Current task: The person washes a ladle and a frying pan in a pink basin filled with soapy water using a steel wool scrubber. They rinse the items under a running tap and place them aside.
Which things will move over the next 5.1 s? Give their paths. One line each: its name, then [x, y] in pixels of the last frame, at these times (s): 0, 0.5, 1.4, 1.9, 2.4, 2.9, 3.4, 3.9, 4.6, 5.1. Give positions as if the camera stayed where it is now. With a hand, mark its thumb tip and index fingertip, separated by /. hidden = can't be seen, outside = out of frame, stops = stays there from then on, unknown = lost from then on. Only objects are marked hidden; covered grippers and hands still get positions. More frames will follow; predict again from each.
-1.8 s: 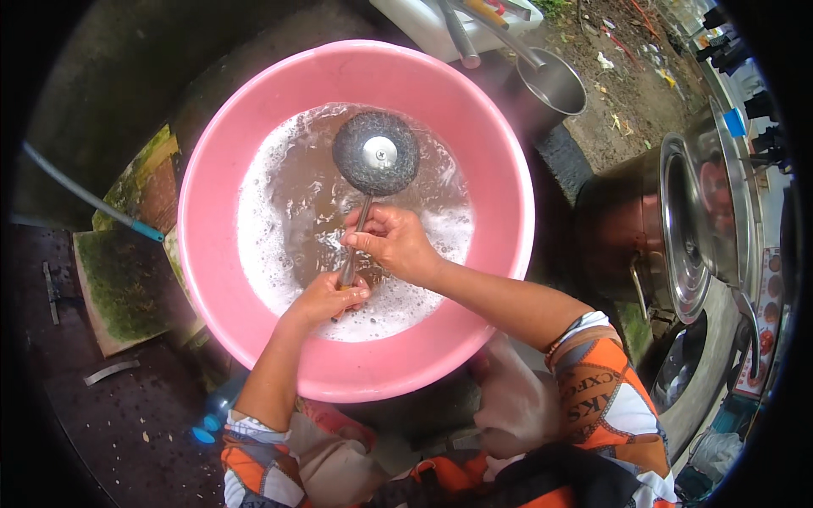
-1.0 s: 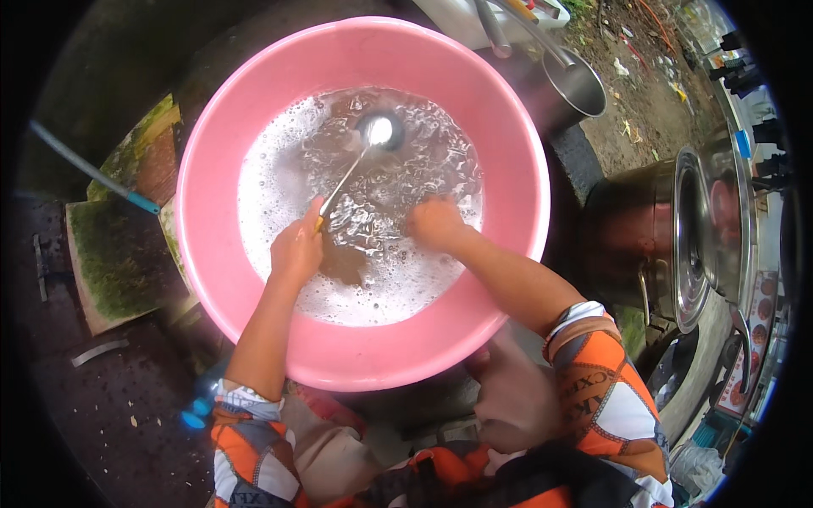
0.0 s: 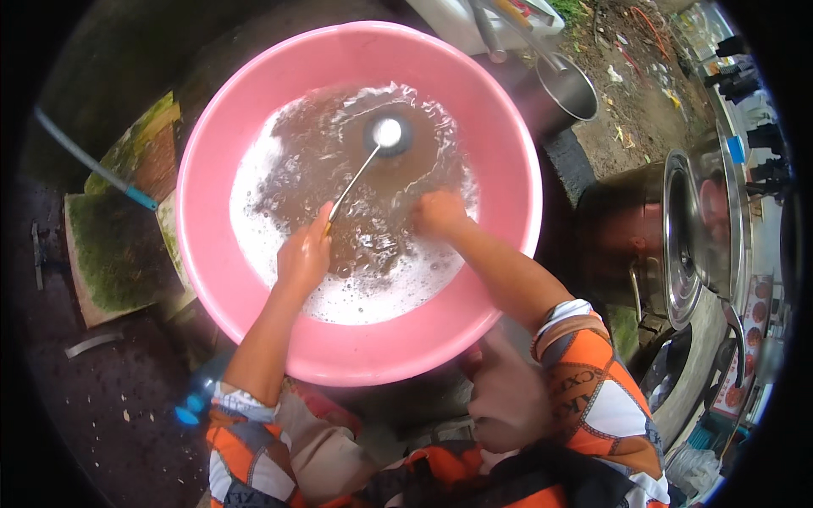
ladle-shaped steel wool scrubber with yellow handle: [361, 171] [332, 115] [321, 140] [326, 161] outside outside stops
large pink basin: [360, 203] [360, 203] [360, 203] [360, 203] [360, 203] [360, 203] [343, 213] [342, 215] [252, 167] [270, 169]
left hand: [323, 239]/[327, 203] [322, 227]/[308, 198] [332, 224]/[323, 229] [378, 249]/[411, 230] [359, 252]/[359, 220] [289, 266]/[290, 260] [257, 327]/[245, 300] [214, 317]/[198, 298] [145, 337]/[139, 320] unknown
right hand: [418, 219]/[422, 216] [404, 210]/[409, 210] [398, 252]/[394, 243] [386, 320]/[376, 287] [495, 54]/[504, 42] [517, 61]/[529, 37] [516, 211]/[508, 207] [518, 260]/[509, 256] [375, 134]/[363, 147] [433, 177]/[421, 197]

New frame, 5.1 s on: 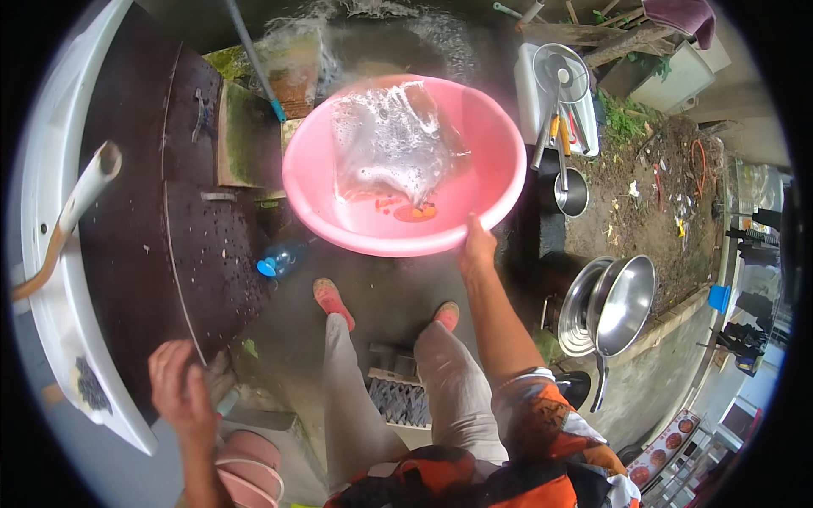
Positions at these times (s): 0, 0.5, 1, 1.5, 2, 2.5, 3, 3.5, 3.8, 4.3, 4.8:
large pink basin: [404, 165] [402, 189] [371, 152] [393, 184] [398, 163] [399, 198] [381, 201] [421, 220] [414, 189] [429, 203] [411, 164]
left hand: [191, 369]/[186, 346] [164, 433]/[162, 422] [162, 429]/[162, 417] [154, 429]/[157, 416] [156, 421]/[159, 414] stops
right hand: [473, 213]/[464, 216] [459, 257]/[453, 257] [406, 172]/[413, 177] [435, 266]/[434, 266] [452, 183]/[455, 182] [442, 283]/[442, 283] [436, 210]/[442, 205] [437, 144]/[448, 158] [380, 118]/[395, 134] [392, 147]/[409, 158] [489, 207]/[486, 211]

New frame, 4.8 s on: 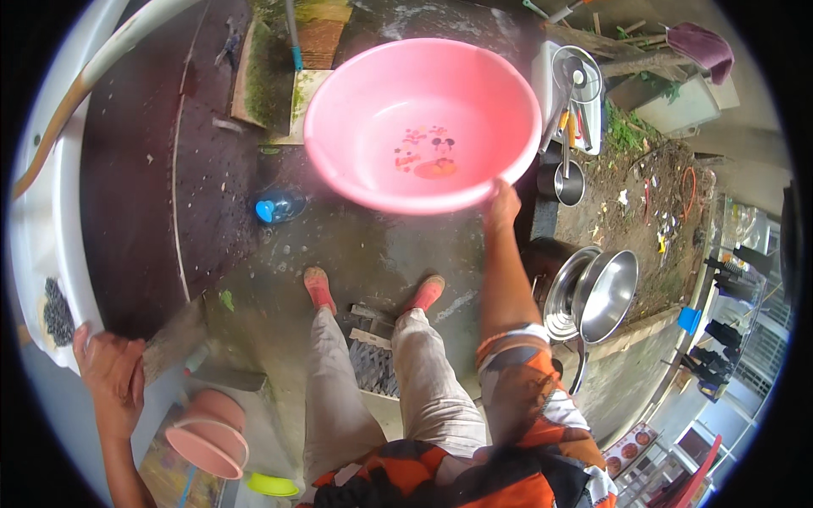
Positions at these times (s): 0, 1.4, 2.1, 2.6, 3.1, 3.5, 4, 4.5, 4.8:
large pink basin: [423, 127] [422, 158] stops
right hand: [498, 176]/[493, 180] [433, 292]/[436, 279] outside [440, 2]/outside outside outside [463, 1]/outside [462, 8]/[428, 11] [427, 28]/[409, 31]

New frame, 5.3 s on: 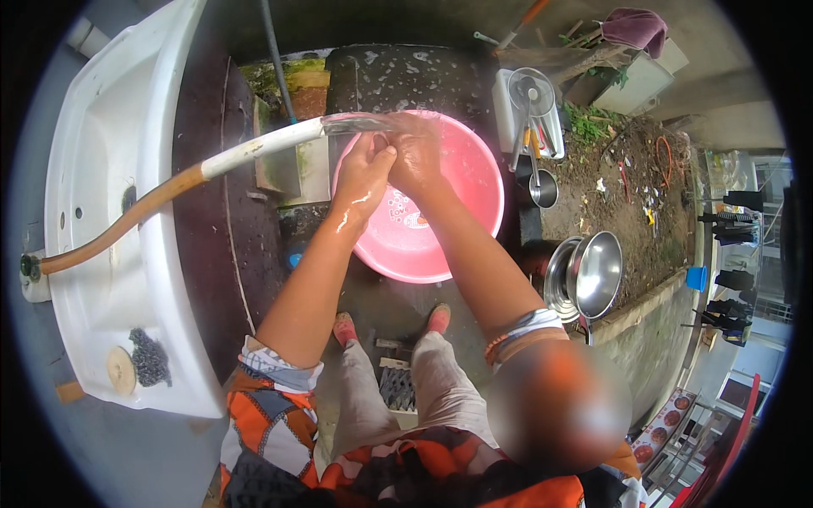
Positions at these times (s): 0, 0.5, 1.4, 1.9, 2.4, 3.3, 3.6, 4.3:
large pink basin: [418, 197] [418, 197] [418, 197] [415, 201] [383, 227] [407, 121] [463, 165] [461, 184]
left hand: [394, 154]/[401, 143] [54, 194]/[37, 180] [366, 264]/[360, 255] [396, 272]/[383, 274] [344, 282]/[325, 272] [349, 196]/[333, 181] [400, 247]/[385, 232] [393, 278]/[388, 267]
right hand: [384, 133]/[381, 124] [447, 153]/[454, 147] [444, 235]/[453, 223] [487, 237]/[492, 233] [453, 275]/[452, 268] [482, 189]/[485, 182] [535, 239]/[546, 229] [534, 242]/[542, 231]

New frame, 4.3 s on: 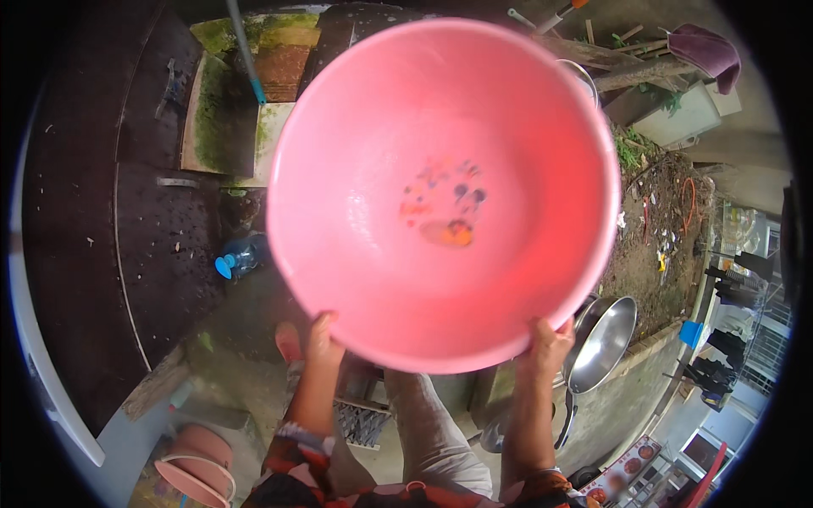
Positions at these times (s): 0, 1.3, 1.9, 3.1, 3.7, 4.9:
large pink basin: [443, 196] [438, 146] [421, 165] [400, 187] stops
left hand: [329, 311]/[327, 293] [365, 259]/[365, 250] [353, 282]/[354, 278] [377, 306]/[338, 294] unknown
right hand: [534, 311]/[549, 293] [434, 131]/[495, 81] [404, 145]/[442, 93] [480, 275]/[492, 264] [435, 361]/[445, 340] unknown

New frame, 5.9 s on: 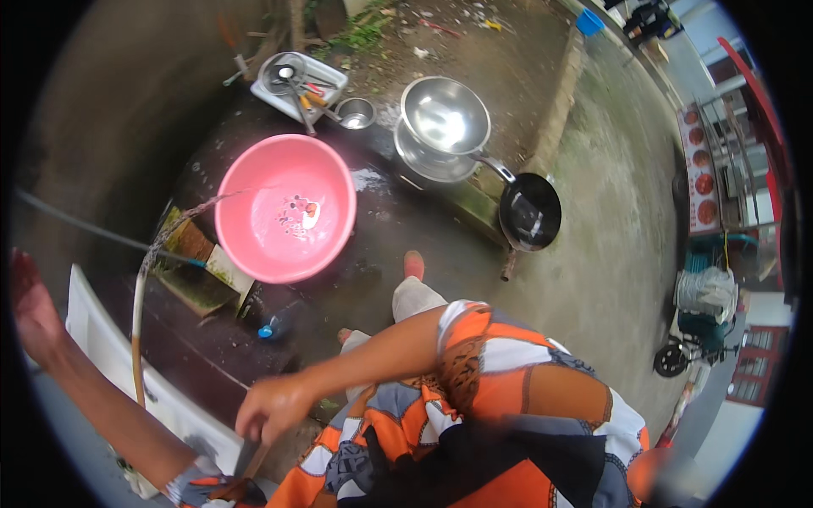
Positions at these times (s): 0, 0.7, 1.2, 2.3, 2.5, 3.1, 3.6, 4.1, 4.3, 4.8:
black wok with wooden handle: [530, 212] [533, 219] [536, 203] [251, 218] [247, 221] [223, 212] [194, 178] [217, 154] [185, 165] [249, 165]
right hand: [271, 438]/[250, 433] [504, 279]/[519, 282] [507, 246]/[505, 248] [321, 282]/[323, 282] [324, 276]/[326, 275] [302, 255]/[304, 255] [262, 230]/[266, 228] [268, 200]/[273, 200] [235, 186]/[239, 186] [292, 187]/[295, 187]

